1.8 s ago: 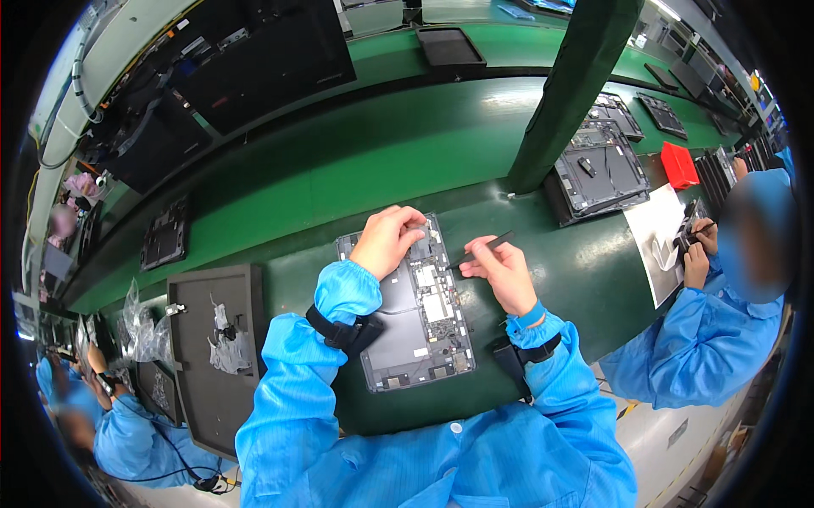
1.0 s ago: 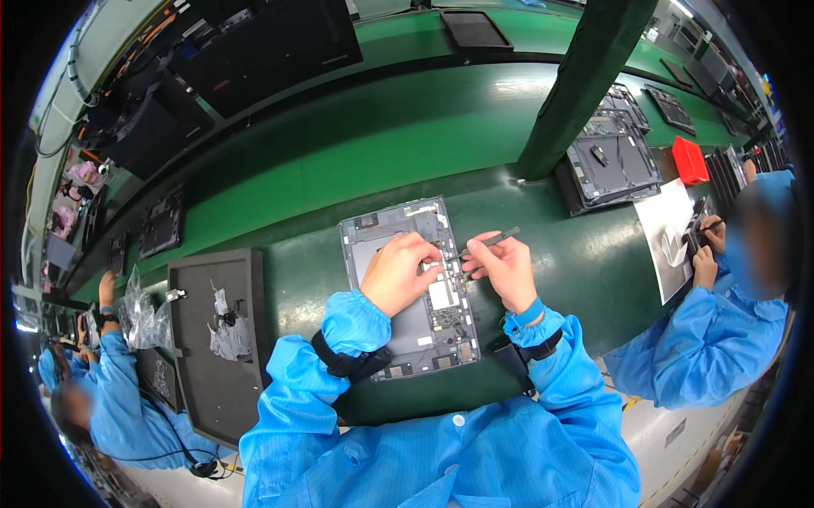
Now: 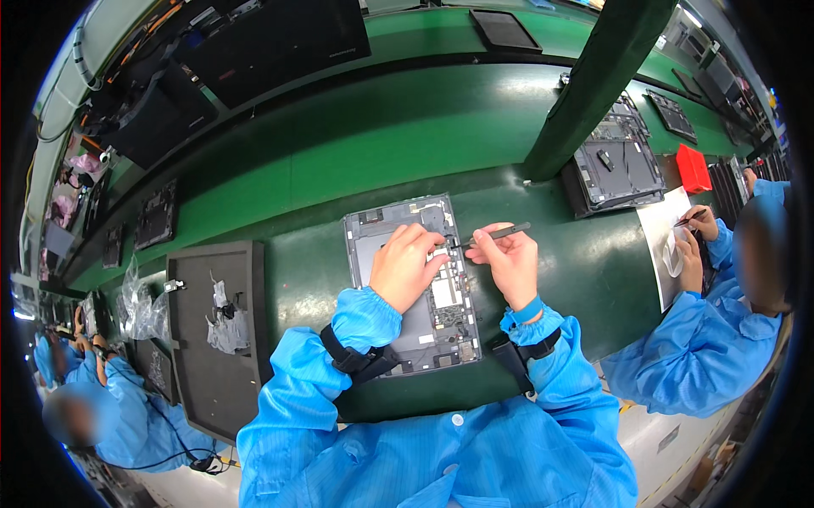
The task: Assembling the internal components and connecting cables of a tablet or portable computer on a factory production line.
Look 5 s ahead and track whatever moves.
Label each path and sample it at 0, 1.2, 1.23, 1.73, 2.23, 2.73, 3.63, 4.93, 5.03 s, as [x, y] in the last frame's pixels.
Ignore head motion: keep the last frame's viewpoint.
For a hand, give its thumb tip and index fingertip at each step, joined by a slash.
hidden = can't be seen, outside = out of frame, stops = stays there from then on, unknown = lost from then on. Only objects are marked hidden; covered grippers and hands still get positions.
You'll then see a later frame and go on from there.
open tablet chassis: [412, 288] [412, 288] [412, 288] [412, 288] [412, 288] [412, 288] [412, 288] [385, 237] [362, 187]
black tweezers: [495, 235] [496, 235] [495, 235] [494, 236] [496, 237] [492, 237] [463, 250] [500, 266] [508, 281]
left hand: [444, 258]/[438, 242] [444, 259]/[439, 246] [444, 259]/[439, 247] [444, 258]/[443, 245] [443, 261]/[450, 244] [441, 261]/[450, 242] [445, 259]/[451, 242] [327, 208]/[340, 206] [307, 183]/[322, 178]
right hand: [478, 232]/[478, 232] [476, 232]/[478, 232] [476, 232]/[479, 232] [475, 234]/[477, 233] [476, 233]/[480, 232] [472, 233]/[475, 233] [473, 253]/[472, 247] [483, 267]/[474, 271] [493, 283]/[488, 286]

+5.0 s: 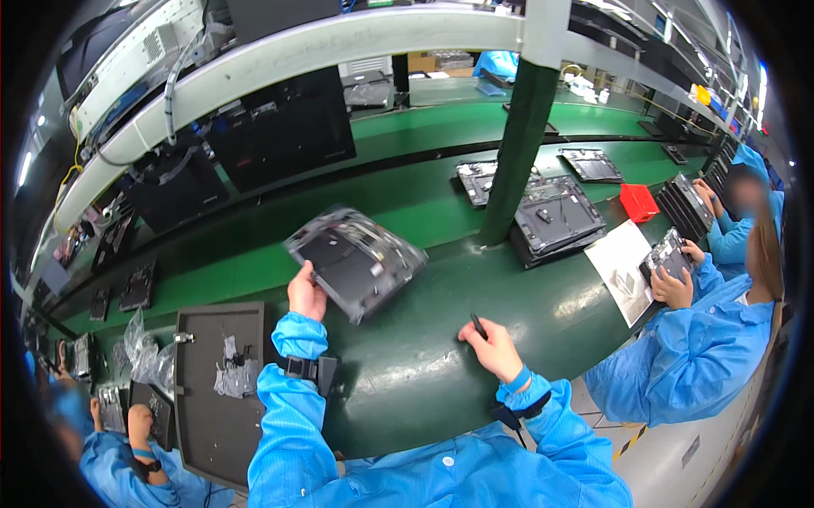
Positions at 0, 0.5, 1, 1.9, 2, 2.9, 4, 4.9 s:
open tablet chassis: [355, 262] [281, 232] stops
open tablet chassis: [482, 180] [482, 180] [471, 183] [389, 226] [386, 252] [396, 325] stops
black tweezers: [478, 326] [469, 355] [465, 364] [479, 357] [486, 349] [444, 366] [448, 363] [459, 364]
left hand: [309, 259]/[321, 257] [342, 233]/[355, 233] [461, 199]/[440, 199] [327, 210]/[328, 206] [328, 221]/[331, 216] [405, 338]/[408, 333] [421, 393]/[433, 369] [421, 386]/[438, 367]
right hand: [466, 329]/[462, 334] [465, 355]/[468, 353] [460, 363]/[462, 358] [469, 355]/[470, 355] [474, 351]/[471, 355] [451, 371]/[442, 364] [449, 368]/[441, 357] [454, 369]/[451, 356]

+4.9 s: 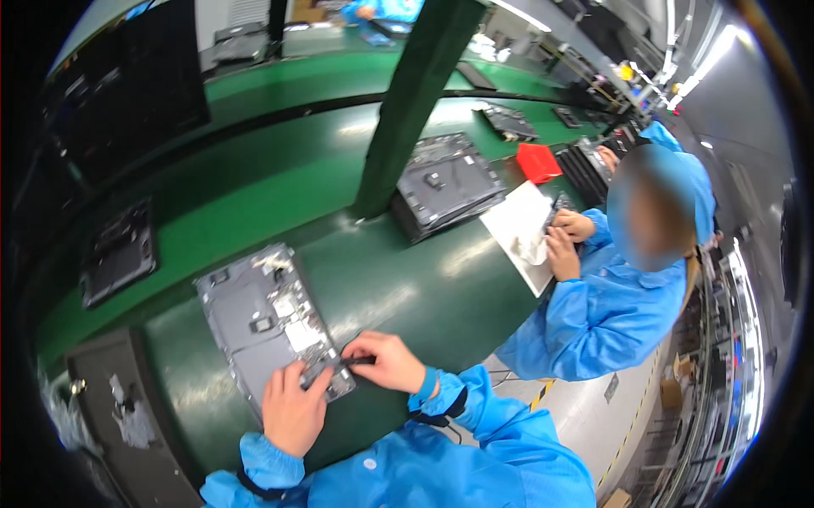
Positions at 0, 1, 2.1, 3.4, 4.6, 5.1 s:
black tweezers: [357, 361] [362, 359] [345, 361] [360, 317] [373, 275] [354, 277]
left hand: [321, 394]/[335, 372] [330, 394]/[333, 370] [319, 387]/[319, 373] [135, 373]/[117, 369] [285, 305]/[299, 286] [290, 305]/[288, 273]
right hand: [354, 366]/[347, 353] [360, 365]/[352, 351] [361, 358]/[348, 356] [370, 318]/[362, 311] [380, 245]/[352, 264] [338, 283]/[336, 276]

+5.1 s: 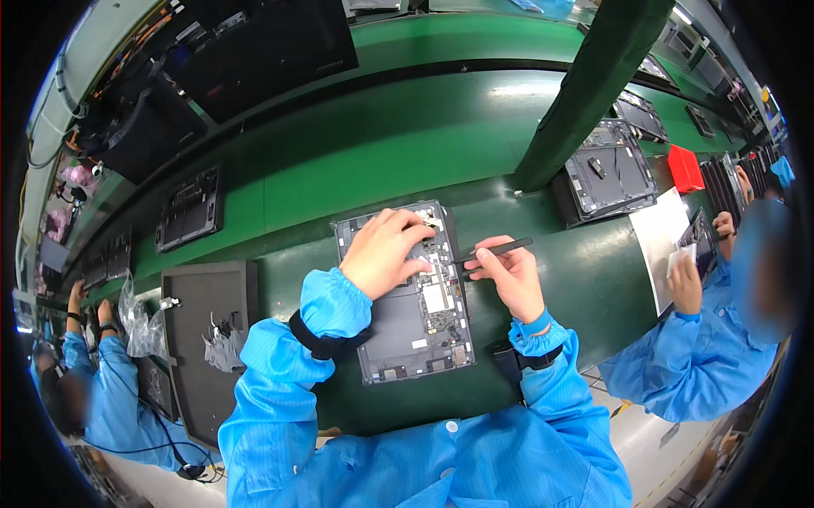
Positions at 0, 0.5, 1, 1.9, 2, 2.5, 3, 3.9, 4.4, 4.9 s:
left hand: [422, 266]/[428, 234] [417, 263]/[432, 238] [422, 256]/[443, 232] [423, 253]/[435, 225] [423, 253]/[434, 221] [424, 252]/[435, 219] [440, 272]/[438, 266] [438, 272]/[433, 254] stops
right hand: [478, 254]/[477, 245] [467, 259]/[470, 252] [466, 257]/[470, 250] [472, 253]/[475, 245] [471, 253]/[475, 245] [467, 252]/[470, 249] [470, 251]/[470, 248] [469, 243]/[473, 240] stops

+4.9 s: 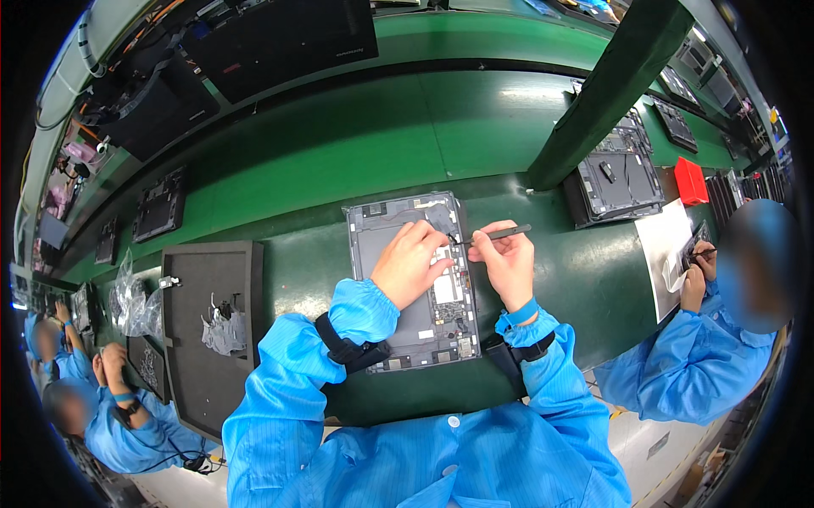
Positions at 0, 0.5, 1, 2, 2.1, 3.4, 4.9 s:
open tablet chassis: [413, 283] [413, 283] [413, 283] [413, 283] [413, 283] [416, 281] [289, 123]
open tablet chassis: [631, 127] [631, 127] [631, 127] [631, 127] [631, 127] [631, 127] [532, 95]
black tweezers: [496, 235] [495, 235] [497, 237] [466, 244] [466, 244] [480, 251] [478, 308]
right hand: [477, 233]/[481, 229] [475, 234]/[480, 232] [477, 233]/[482, 231] [477, 249]/[473, 239] [476, 250]/[472, 240] [473, 258]/[476, 250] [473, 307]/[477, 299]

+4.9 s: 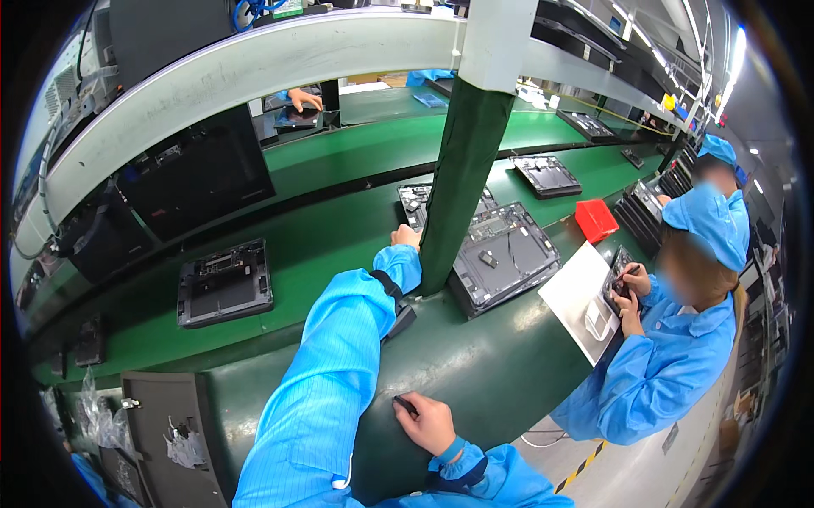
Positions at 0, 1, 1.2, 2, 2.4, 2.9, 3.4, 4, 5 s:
open tablet chassis: [426, 206] [445, 193] [441, 195] [449, 195] [450, 196] [352, 213] [334, 391] [353, 417] [353, 417]
black tweezers: [404, 405] [413, 403] [410, 404] [412, 407] [410, 410] [413, 400] [432, 403] [438, 422] [422, 449]
left hand: [429, 230]/[413, 234] [438, 214]/[435, 212] [437, 215]/[435, 213] [444, 214]/[446, 214] [445, 218]/[447, 219] [293, 227]/[302, 220] [248, 324]/[273, 314] [299, 358]/[303, 350] [398, 450]/[398, 444]
right hand: [399, 405]/[402, 398] [401, 404]/[408, 397] [400, 404]/[406, 397] [402, 406]/[406, 400] [399, 410]/[404, 403] [401, 402]/[404, 394] [421, 398]/[403, 399] [424, 426]/[432, 420] [418, 452]/[413, 443]

